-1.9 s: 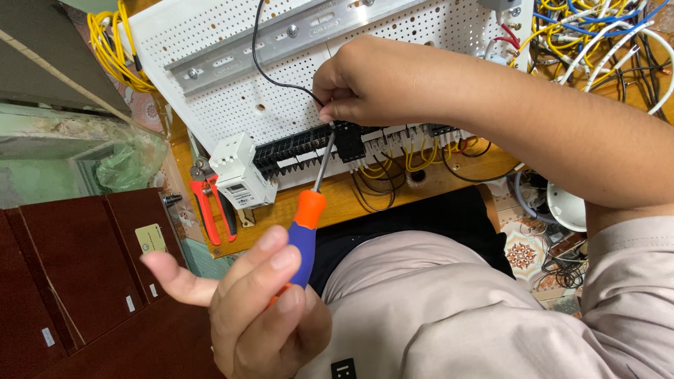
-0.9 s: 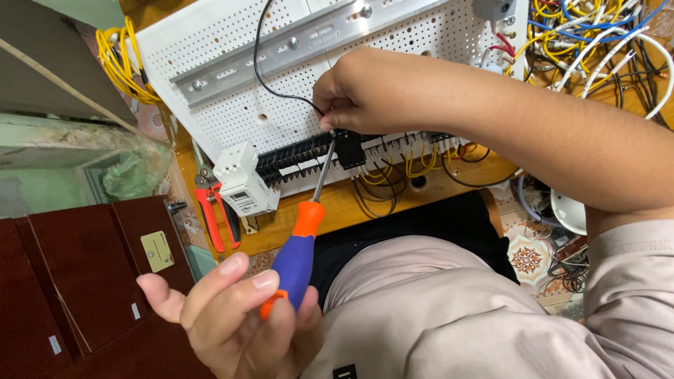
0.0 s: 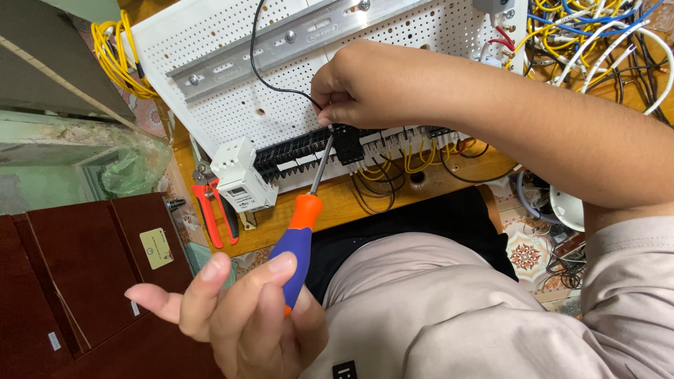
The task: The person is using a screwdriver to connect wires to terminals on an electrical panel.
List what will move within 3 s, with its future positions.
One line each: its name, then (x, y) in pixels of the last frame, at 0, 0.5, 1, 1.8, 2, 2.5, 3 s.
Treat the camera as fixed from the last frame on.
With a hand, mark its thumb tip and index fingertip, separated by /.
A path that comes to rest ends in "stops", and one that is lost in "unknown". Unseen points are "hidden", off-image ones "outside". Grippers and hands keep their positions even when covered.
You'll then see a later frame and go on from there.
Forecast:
left hand: (292, 299)/(277, 295) (301, 294)/(297, 312) (305, 283)/(282, 305) (307, 282)/(287, 307) (293, 285)/(299, 299) (304, 282)/(295, 315) (326, 281)/(328, 310)

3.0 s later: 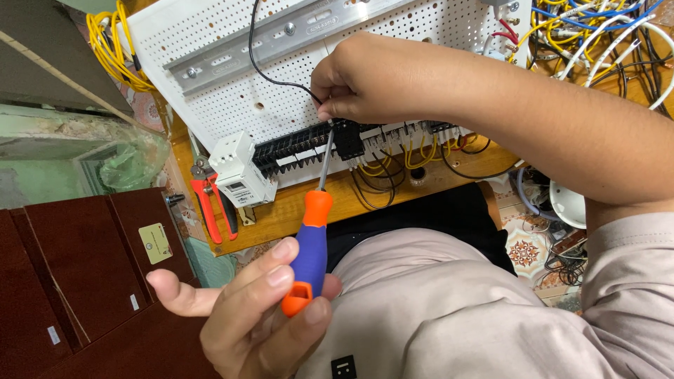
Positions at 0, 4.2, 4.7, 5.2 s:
blue and orange screwdriver: (316, 212) (303, 301) (399, 176) (335, 176)
black jumper wire: (252, 19) hidden hidden (329, 1)
left hand: (328, 276)/(330, 304) (284, 349)/(262, 330) (367, 228)/(336, 246) (301, 244)/(249, 241)

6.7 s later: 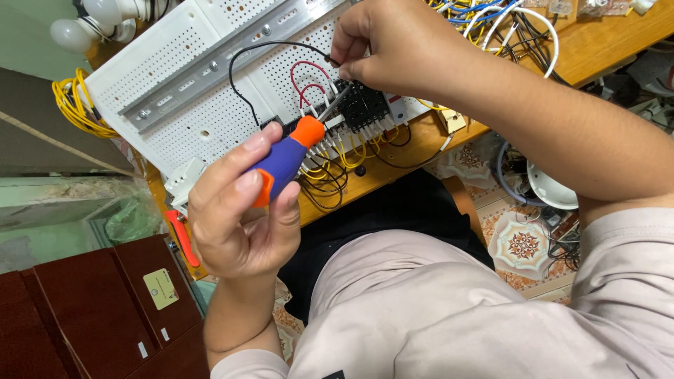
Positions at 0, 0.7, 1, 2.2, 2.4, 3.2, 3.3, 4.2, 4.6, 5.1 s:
blue and orange screwdriver: (306, 133) (343, 136) (343, 126) hidden hidden hidden hidden hidden hidden (310, 222)
black jumper wire: (254, 46) (251, 42) (249, 40) hidden hidden hidden (234, 42) (245, 26) (259, 34) (265, 42)
left hand: (293, 191)/(257, 176) (348, 182)/(331, 175) (386, 153)/(365, 133) (388, 115)/(416, 57) (382, 107)/(353, 82) (356, 97)/(388, 80) (370, 121)/(440, 52) unknown

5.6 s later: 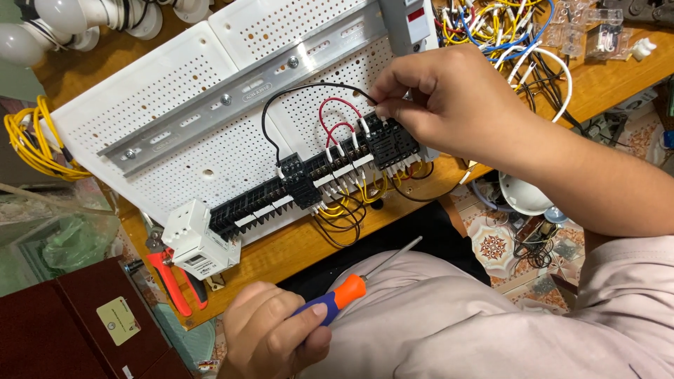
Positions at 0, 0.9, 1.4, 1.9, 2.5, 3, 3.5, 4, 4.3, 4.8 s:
blue and orange screwdriver: (349, 291) (354, 295) (339, 276) (421, 229) (445, 228) (444, 220) (457, 228) (494, 199) (505, 205) (510, 208)
left hand: (329, 334)/(320, 308) (333, 339)/(314, 316) (327, 341)/(289, 288) (420, 310)/(412, 330) (443, 312)/(443, 338) (444, 297)/(442, 322) (457, 292)/(467, 327) (476, 216)/(504, 219) (500, 227)/(508, 191) (501, 248)/(523, 244)
right hand: (386, 110)/(376, 104) (384, 109)/(379, 104) (392, 111)/(387, 113) (397, 111)/(385, 114) (403, 111)/(388, 114) (401, 111)/(387, 114) (397, 111)/(384, 113) (395, 112)/(378, 108) (397, 109)/(381, 109) (398, 107)/(381, 110)

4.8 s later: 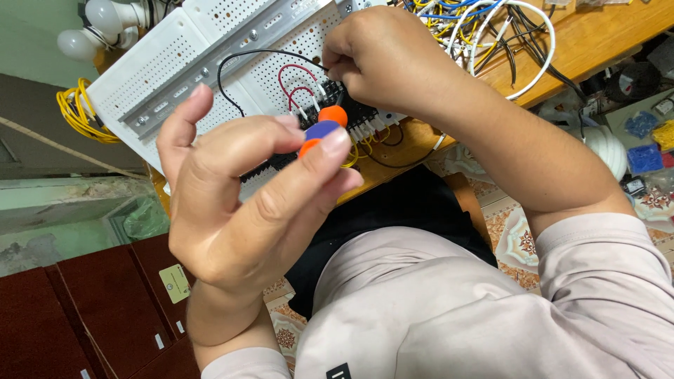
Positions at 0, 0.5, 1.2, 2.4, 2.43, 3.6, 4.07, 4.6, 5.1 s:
blue and orange screwdriver: (332, 118) (339, 117) (338, 121) (299, 138) (298, 145) (239, 254) (277, 196) (312, 176) (308, 176)
left hand: (342, 159)/(336, 145) (330, 161)/(343, 160) (333, 165)/(339, 150) (293, 170)/(318, 136) (291, 182)/(315, 147) (213, 291)/(188, 291) (274, 240)/(235, 233) (305, 215)/(274, 207) (301, 213)/(273, 204)

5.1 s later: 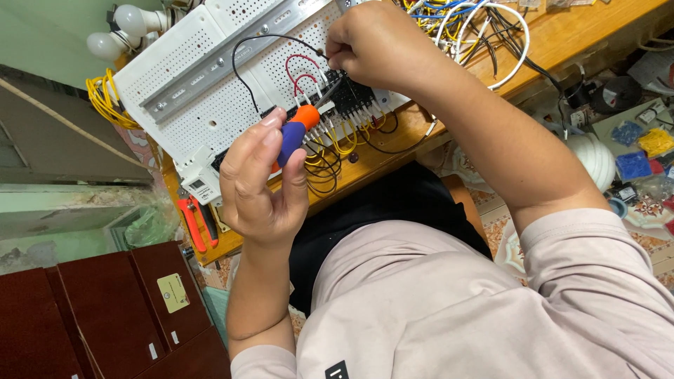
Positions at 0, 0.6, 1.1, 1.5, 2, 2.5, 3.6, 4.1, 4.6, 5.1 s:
blue and orange screwdriver: (305, 118) (326, 79) (340, 89) (313, 114) (277, 147) (238, 183) (281, 245) (281, 237) (266, 217) (237, 270)
black jumper wire: (256, 37) (256, 36) (300, 42) (253, 36) (253, 35) (260, 33) (284, 80) (283, 30) stops
left hand: (300, 155)/(276, 139) (373, 103)/(348, 72) (367, 91)/(347, 34) (343, 108)/(363, 64) (324, 95)/(353, 62) (206, 244)/(160, 219) (253, 260)/(245, 244) (242, 249)/(229, 233) (215, 232)/(209, 216) (179, 259)/(189, 243)
right hand: (338, 61)/(335, 62) (347, 65)/(340, 65) (338, 62)/(339, 63) (344, 60)/(354, 51) (343, 65)/(355, 62) (331, 56)/(317, 29) (282, 112)/(274, 79) (292, 141)/(285, 111) (394, 235)/(391, 234) (394, 198)/(395, 195)

